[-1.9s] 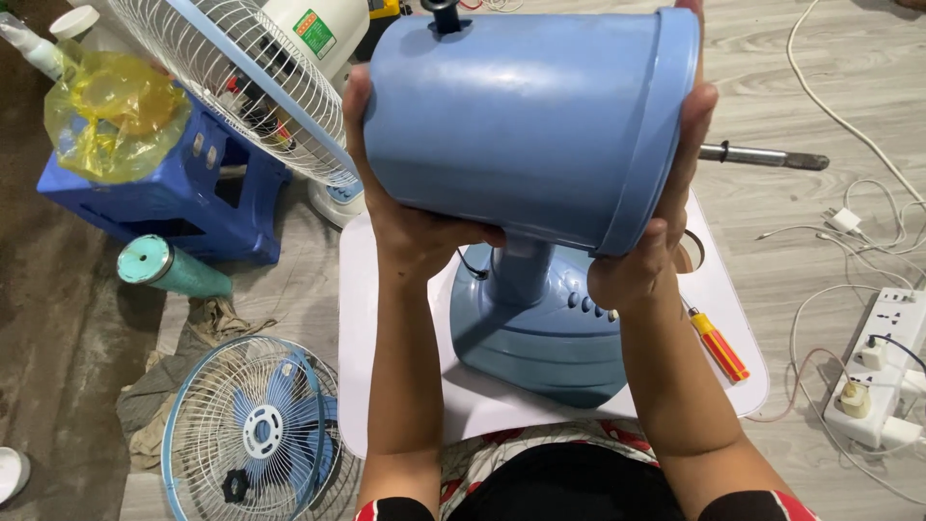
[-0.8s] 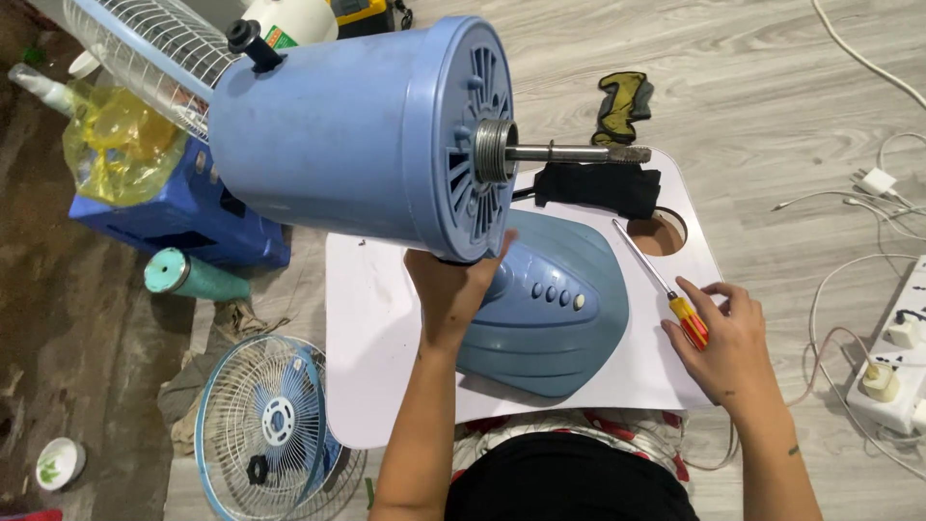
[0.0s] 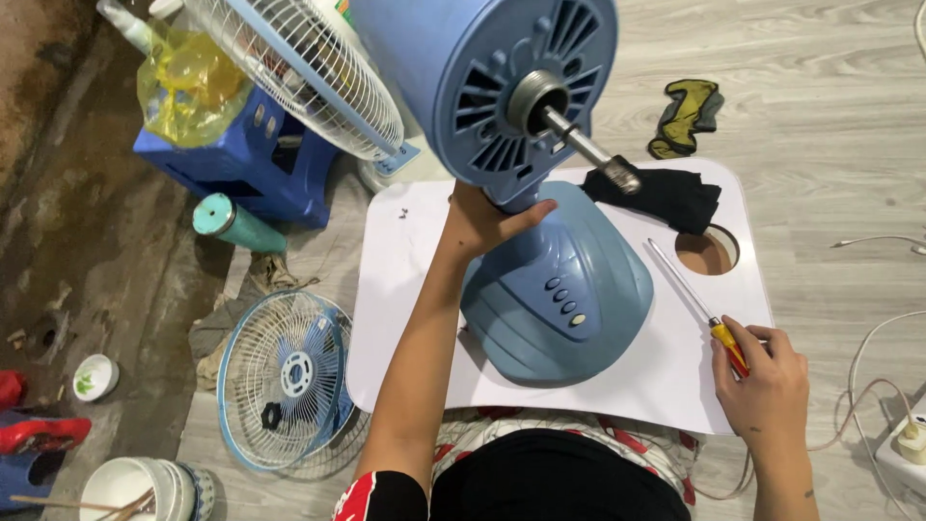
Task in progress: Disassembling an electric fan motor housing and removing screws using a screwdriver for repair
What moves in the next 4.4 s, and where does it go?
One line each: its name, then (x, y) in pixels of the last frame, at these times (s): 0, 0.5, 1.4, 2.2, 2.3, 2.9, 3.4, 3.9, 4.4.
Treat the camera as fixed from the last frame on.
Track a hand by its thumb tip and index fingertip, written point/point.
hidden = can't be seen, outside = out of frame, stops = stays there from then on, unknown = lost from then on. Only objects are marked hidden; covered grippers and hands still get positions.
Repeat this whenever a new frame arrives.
red and yellow screwdriver: (719, 331) (719, 329) (694, 369) (645, 414) (648, 423) (735, 381) (711, 344) (700, 358) (701, 370)
small dark screw: (402, 217) (402, 217) (471, 249) (503, 311) (504, 311) (524, 168) (501, 136) (491, 143) (493, 150)
left hand: (546, 209)/(521, 168) (383, 207)/(390, 197) (467, 249)/(458, 238) (505, 312)/(494, 300) (505, 311)/(495, 298) (550, 232)/(575, 178) (557, 201)/(574, 151) (544, 199)/(558, 152) (547, 189)/(562, 164)
right hand: (719, 344)/(725, 320) (719, 338)/(724, 317) (693, 378)/(704, 353) (645, 434)/(666, 395) (656, 454)/(679, 412) (758, 430)/(787, 464) (741, 401)/(782, 439) (754, 452)/(844, 506) (773, 492)/outside

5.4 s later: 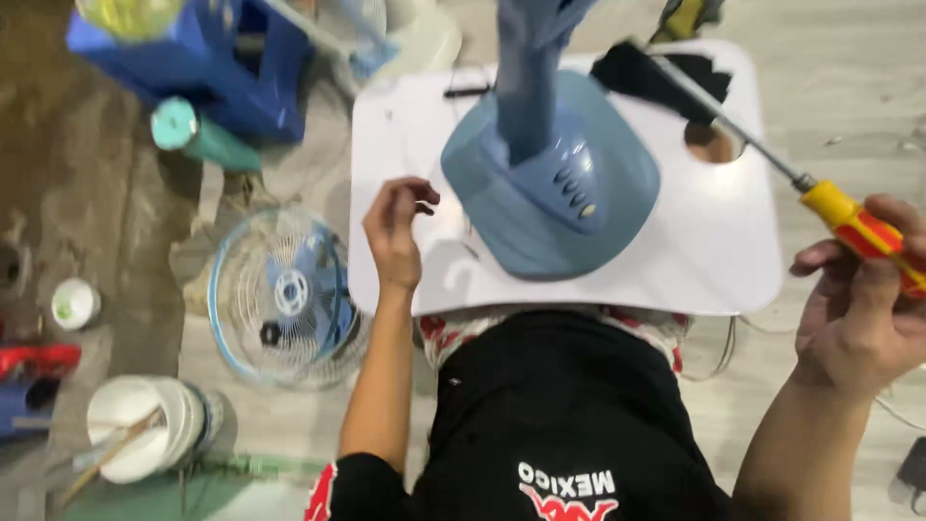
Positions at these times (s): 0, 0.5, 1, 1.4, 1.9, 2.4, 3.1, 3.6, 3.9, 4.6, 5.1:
blue table fan body: (535, 116) (535, 116) (535, 116) (535, 116) (535, 116) (535, 116) (532, 57) (522, 65) (525, 61) (529, 60) (533, 58)
red and yellow screwdriver: (815, 192) (750, 203) (702, 210) (671, 215) (715, 136) stops
small dark screw: hidden hidden hidden hidden hidden hidden (718, 83) outside outside outside outside
left hand: (411, 193)/(431, 194) (361, 346)/(367, 351) (336, 450)/(323, 456) (333, 436)/(334, 434) (519, 327)/(516, 344) (584, 290)/(569, 307) (583, 97)/(504, 29) (567, 90)/(518, 44) (570, 90)/(533, 51) (568, 94)/(525, 50) (570, 96)/(521, 51)

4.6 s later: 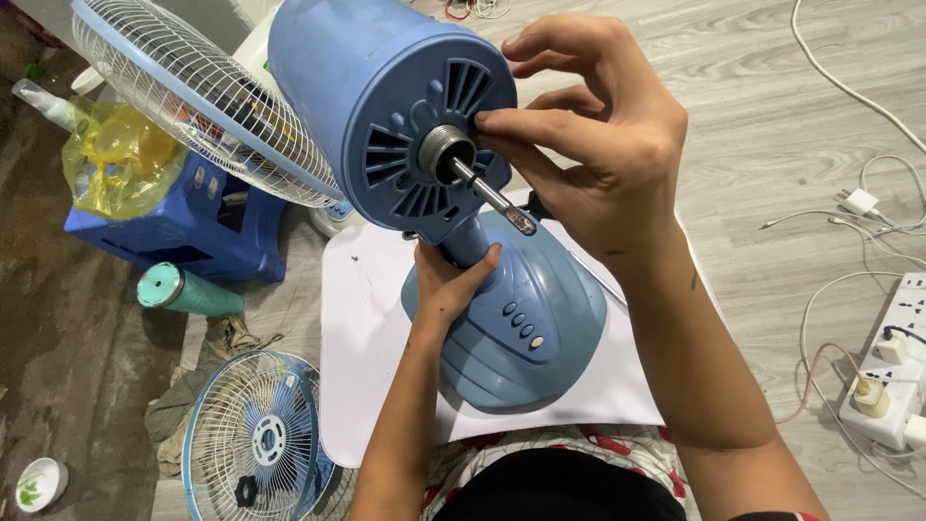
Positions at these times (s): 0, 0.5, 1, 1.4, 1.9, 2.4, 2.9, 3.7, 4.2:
blue table fan body: (451, 232) (452, 233) (452, 234) (452, 234) (455, 234) (454, 236) (448, 236) (429, 236) (429, 236)
left hand: (497, 246)/(456, 210) (498, 247)/(453, 210) (499, 247)/(455, 209) (499, 247)/(458, 209) (500, 248)/(452, 208) (501, 249)/(455, 210) (499, 250)/(454, 212) (355, 257)/(359, 251) (357, 259)/(366, 254)
right hand: (477, 122)/(480, 121) (485, 116)/(483, 122) (491, 121)/(483, 121) (492, 115)/(487, 117) (494, 116)/(489, 114) (496, 117)/(486, 108) (495, 118)/(482, 116) (495, 109)/(488, 117) (597, 182)/(590, 173)

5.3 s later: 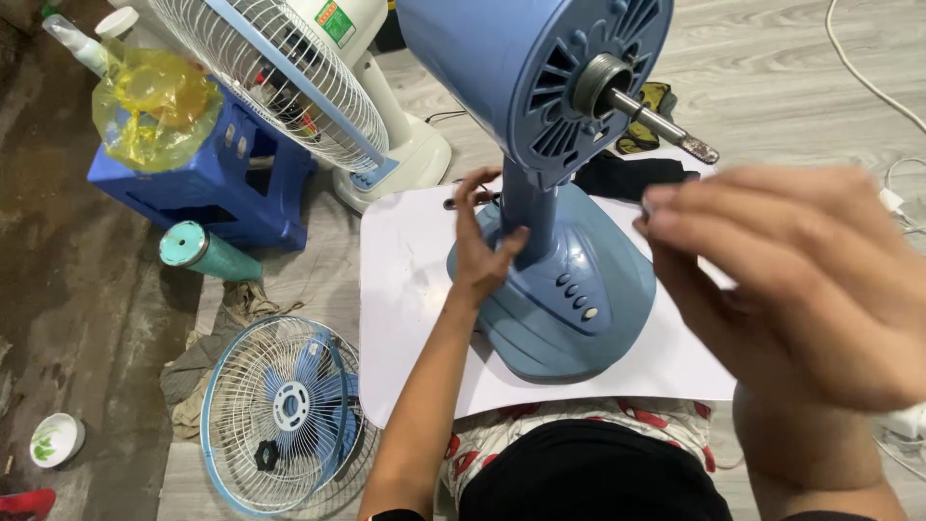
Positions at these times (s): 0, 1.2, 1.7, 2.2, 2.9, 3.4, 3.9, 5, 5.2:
blue table fan body: (535, 188) (531, 185) (532, 185) (531, 185) (531, 185) (536, 186) (554, 206) stops
red and yellow screwdriver: (688, 283) (688, 283) (688, 283) (688, 283) (688, 283) (695, 301) (771, 342) (810, 331) (813, 330)
small dark screw: (645, 211) (544, 112) (547, 111) (552, 114) stops
left hand: (522, 230)/(485, 168) (546, 231)/(511, 173) (546, 231)/(511, 173) (545, 231)/(511, 172) (546, 230)/(511, 173) (546, 233)/(503, 172) (637, 293)/(645, 248) (633, 187)/(679, 160) (632, 187)/(674, 148)
right hand: (639, 223)/(653, 218) (555, 99)/(576, 107) (565, 105)/(568, 107) (569, 97)/(576, 102) (583, 118)/(594, 90) (702, 340)/(712, 300) (796, 373)/(793, 332) (842, 392)/(919, 445) (844, 398)/(920, 445)

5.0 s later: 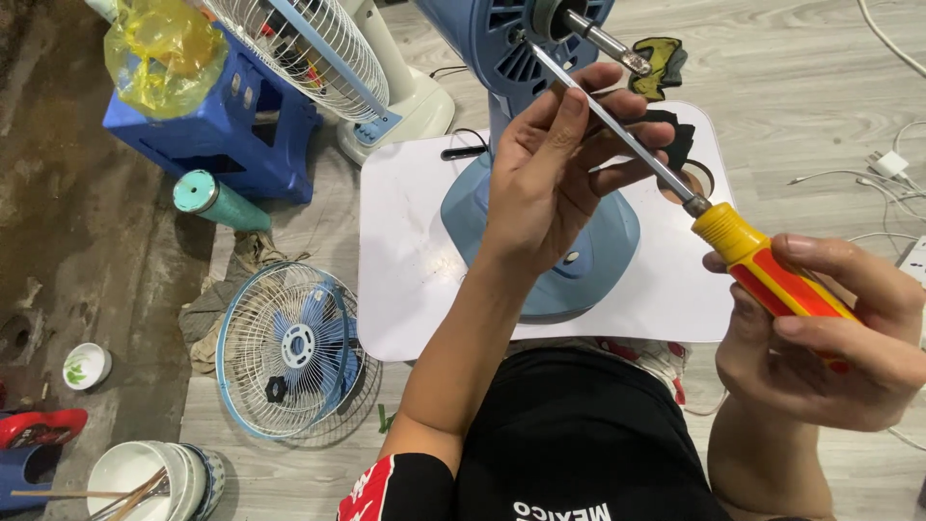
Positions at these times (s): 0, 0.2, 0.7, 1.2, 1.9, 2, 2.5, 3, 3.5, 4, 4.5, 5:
red and yellow screwdriver: (708, 217) (706, 213) (696, 214) (682, 225) (702, 203) (694, 204) (692, 206) (697, 200) (687, 185) (705, 194) (681, 198) (695, 187)
left hand: (573, 98)/(617, 74) (573, 97)/(612, 62) (568, 92)/(589, 73) (583, 118)/(603, 64) (587, 103)/(590, 76) (583, 103)/(592, 59) (583, 101)/(590, 44) (580, 99)/(586, 63) (587, 106)/(589, 29) (599, 95)/(629, 32) (579, 98)/(598, 71) (556, 136)/(464, 75)
right hand: (746, 283)/(800, 321) (745, 286)/(798, 318) (716, 259)/(849, 273) (629, 186)/(667, 181) (647, 141)/(673, 131) (628, 143)/(646, 145) (597, 149)/(651, 144) (606, 190)/(705, 122) (694, 228)/(818, 214) (731, 236)/(848, 266) (756, 311)/(834, 215) (762, 303)/(797, 229)

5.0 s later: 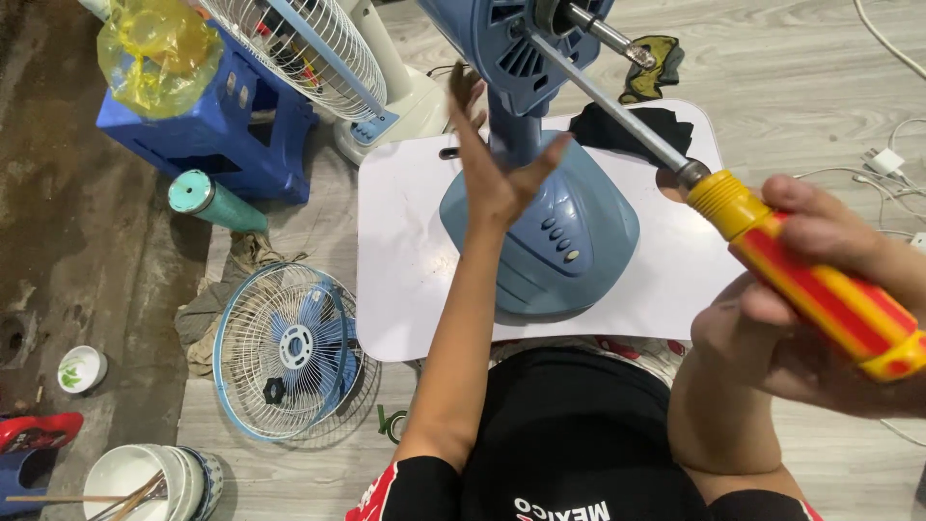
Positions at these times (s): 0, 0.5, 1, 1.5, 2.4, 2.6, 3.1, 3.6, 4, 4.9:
red and yellow screwdriver: (705, 185) (703, 185) (697, 182) (701, 187) (685, 187) (694, 187) (675, 196) (691, 190) (865, 198) (780, 170)
left hand: (560, 134)/(465, 72) (550, 116)/(501, 77) (551, 117)/(499, 76) (551, 118)/(501, 78) (549, 118)/(496, 77) (550, 117)/(497, 77) (550, 118)/(498, 76) (549, 117)/(497, 76) (547, 118)/(498, 68) (556, 121)/(503, 76)
right hand: (776, 304)/(809, 228) (762, 298)/(838, 223) (749, 272)/(832, 211) (732, 273)/(812, 226) (722, 254)/(764, 271) (739, 274)/(759, 264) (692, 291)/(773, 359) (712, 257)/(752, 245) (904, 270)/outside (808, 240)/(902, 269)

